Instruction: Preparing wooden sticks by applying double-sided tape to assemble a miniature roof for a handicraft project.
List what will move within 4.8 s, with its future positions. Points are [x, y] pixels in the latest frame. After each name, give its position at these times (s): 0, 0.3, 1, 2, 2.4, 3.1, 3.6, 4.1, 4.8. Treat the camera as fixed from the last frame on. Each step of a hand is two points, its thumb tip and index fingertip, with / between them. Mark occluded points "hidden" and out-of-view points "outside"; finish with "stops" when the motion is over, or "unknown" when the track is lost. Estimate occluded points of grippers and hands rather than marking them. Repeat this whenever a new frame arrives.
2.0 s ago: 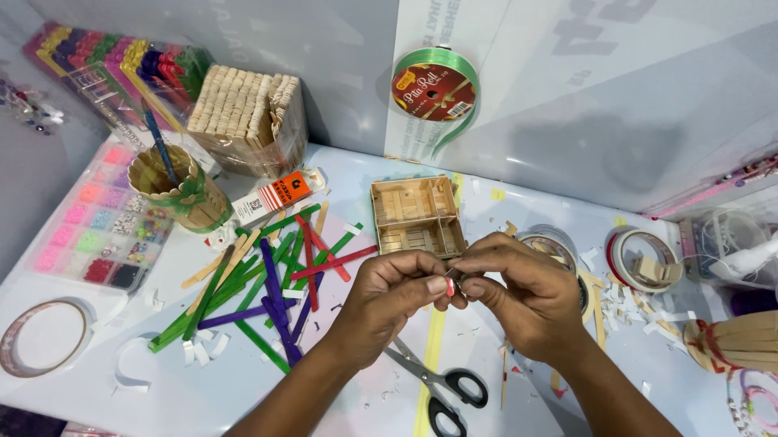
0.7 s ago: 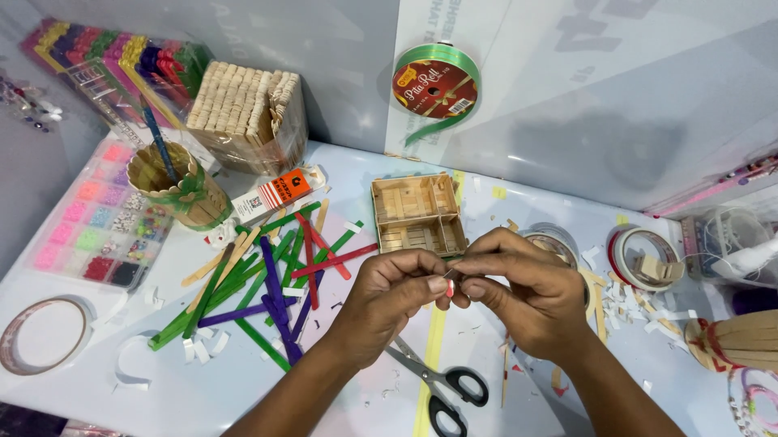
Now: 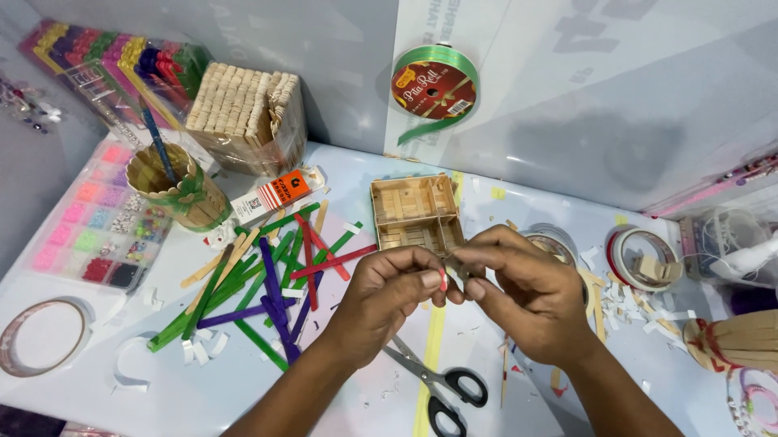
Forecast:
small red stick piece with white tape: [442, 284] [430, 260] [427, 249] [464, 309] [459, 316] [456, 317] [453, 319] [450, 318] [447, 315]
yellow utility knife: [466, 273] [493, 282] [448, 286] [501, 310] [486, 332] [483, 332] [478, 332] [476, 332] [472, 329]
left hand: [435, 279]/[444, 281] [424, 260]/[431, 266] [423, 252]/[427, 243] [459, 303]/[465, 310] [454, 308]/[457, 312] [452, 309]/[452, 312] [451, 309]/[451, 315] [448, 309]/[451, 312] [444, 304]/[447, 307]
right hand: [470, 285]/[459, 250] [480, 258]/[471, 225] [445, 302]/[438, 252] [506, 331]/[497, 284] [489, 351]/[484, 298] [484, 355]/[482, 300] [483, 354]/[476, 300] [480, 353]/[476, 301] [477, 349]/[472, 299]

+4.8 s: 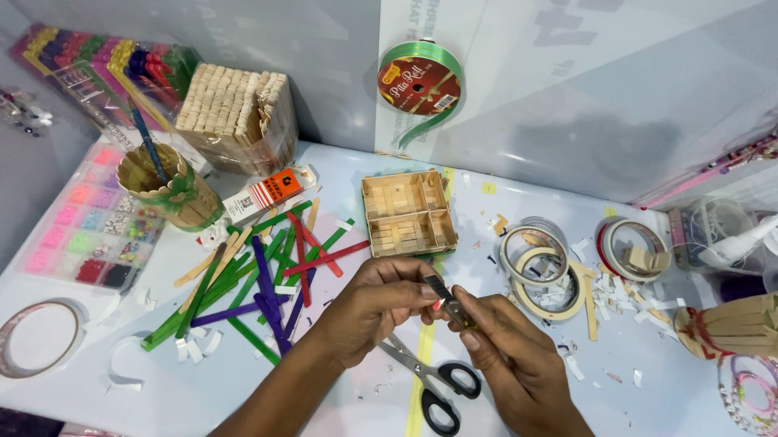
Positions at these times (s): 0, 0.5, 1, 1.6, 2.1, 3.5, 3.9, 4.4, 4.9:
small red stick piece with white tape: [436, 305] [437, 307] [441, 306] [446, 290] [450, 296] stops
yellow utility knife: [462, 318] [462, 319] [469, 319] [477, 312] [481, 319] [487, 317] [489, 316] stops
left hand: [433, 294]/[437, 297] [432, 294]/[439, 298] [437, 293]/[442, 296] [441, 288]/[445, 295] [444, 292]/[447, 297] [446, 294]/[450, 298] [446, 291]/[450, 297] [449, 295]/[453, 299] [451, 297]/[455, 297]
right hand: [467, 338]/[461, 288] [466, 340]/[459, 287] [474, 338]/[463, 287] [483, 328]/[476, 300] [477, 327]/[471, 302] [482, 325]/[470, 299] [482, 322]/[470, 299] [483, 326]/[471, 301] [486, 325]/[479, 300]

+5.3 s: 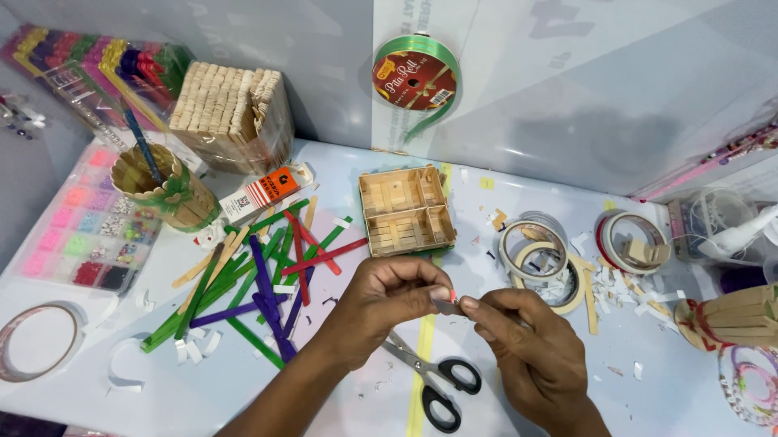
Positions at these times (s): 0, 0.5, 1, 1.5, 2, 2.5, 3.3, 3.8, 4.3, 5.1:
small red stick piece with white tape: [452, 295] [455, 295] [454, 295] [456, 296] [453, 295] [447, 277] [454, 290] [454, 289] [454, 294] [475, 296]
yellow utility knife: [492, 314] [495, 313] [495, 315] [503, 313] [508, 300] [510, 312] [497, 312] [507, 311] [514, 305] [524, 319]
left hand: [448, 294]/[452, 298] [449, 297]/[455, 299] [449, 297]/[454, 299] [448, 297]/[455, 299] [446, 290]/[452, 296] [443, 274]/[445, 279] [447, 290]/[451, 294] [446, 290]/[452, 294] [448, 290]/[453, 298] [472, 297]/[474, 298]
right hand: [487, 322]/[471, 297] [490, 322]/[478, 298] [499, 322]/[473, 299] [490, 318]/[473, 298] [505, 315]/[504, 278] [512, 303]/[516, 249] [483, 318]/[479, 299] [500, 311]/[477, 296] [503, 307]/[495, 290] [483, 302]/[483, 307]

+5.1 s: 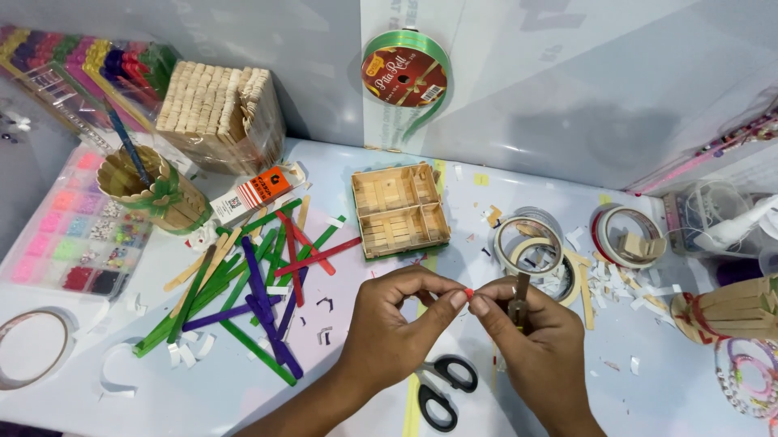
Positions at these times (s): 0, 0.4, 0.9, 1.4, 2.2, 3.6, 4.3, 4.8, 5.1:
small red stick piece with white tape: [468, 294] [467, 300] [464, 294] [467, 297] [412, 246] [467, 213] [434, 229] [419, 229] [417, 232]
yellow utility knife: [518, 316] [511, 319] [512, 313] [512, 309] [459, 322] stops
miniature wooden stick house: [399, 211] [399, 211] [399, 211] [399, 211] [399, 211] [396, 205] [373, 189] stops
left hand: [465, 295]/[466, 296] [466, 300]/[468, 264] [463, 297]/[462, 263] [467, 301]/[459, 284] [407, 248]/[392, 224] [385, 256]/[396, 247] [419, 232]/[420, 224] [408, 232]/[414, 231] [403, 228]/[409, 226]
right hand: [477, 300]/[477, 304] [469, 307]/[470, 314] [471, 300]/[469, 310] [473, 295]/[478, 314] [459, 310]/[450, 291] [480, 210]/[468, 207] [445, 233]/[444, 204] [424, 234]/[423, 213] [427, 234]/[426, 212]

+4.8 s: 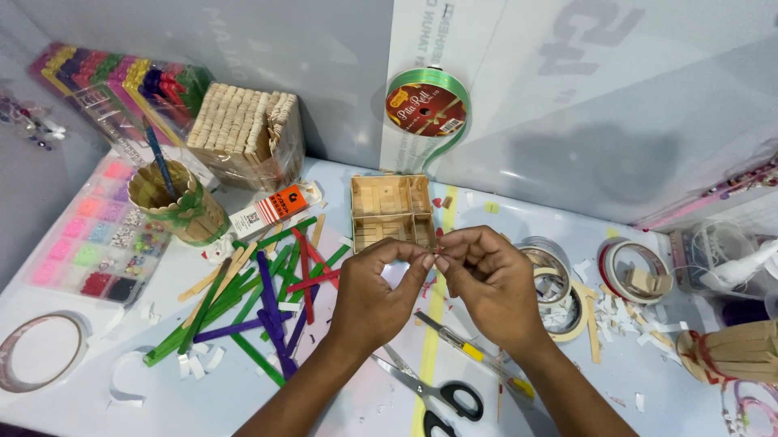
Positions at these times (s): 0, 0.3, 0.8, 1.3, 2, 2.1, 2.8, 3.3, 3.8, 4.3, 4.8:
small red stick piece with white tape: [435, 256] [433, 258] [428, 259] [429, 261] [427, 255] [428, 253] [405, 239] [412, 249] [414, 258] stops
yellow utility knife: [473, 352] [473, 352] [473, 352] [473, 352] [473, 352] [473, 352] [459, 342] [463, 280] [449, 272] stops
left hand: [425, 258]/[431, 258] [420, 254]/[426, 252] [421, 261]/[424, 258] [416, 255]/[426, 256] [424, 257]/[426, 249] [429, 259]/[428, 247] [398, 246]/[399, 232] [405, 253]/[410, 247] stops
right hand: [440, 261]/[440, 240] [442, 260]/[442, 240] [449, 259]/[438, 246] [440, 262]/[436, 249] [435, 263]/[439, 245] [438, 261]/[442, 243] [446, 343]/[457, 339] [453, 274]/[454, 281] [431, 268]/[423, 255] [435, 267]/[427, 257] [430, 270]/[422, 252]

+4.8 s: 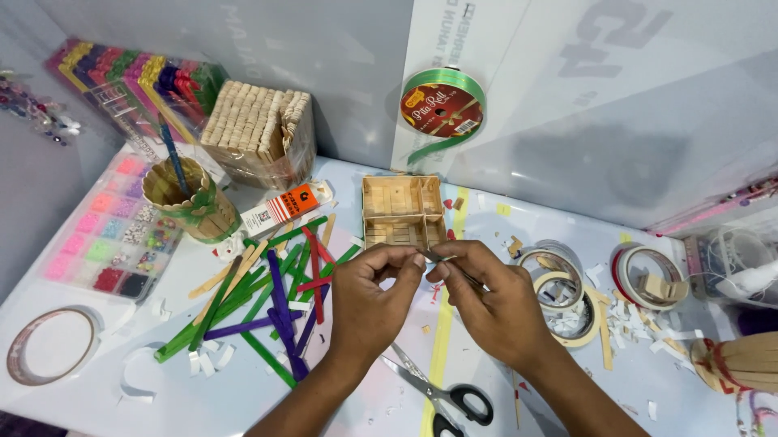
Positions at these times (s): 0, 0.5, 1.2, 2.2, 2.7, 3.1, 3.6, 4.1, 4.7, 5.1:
yellow utility knife: [468, 278] [468, 286] [470, 278] [476, 283] [478, 291] [476, 289] [474, 291] [465, 288] stops

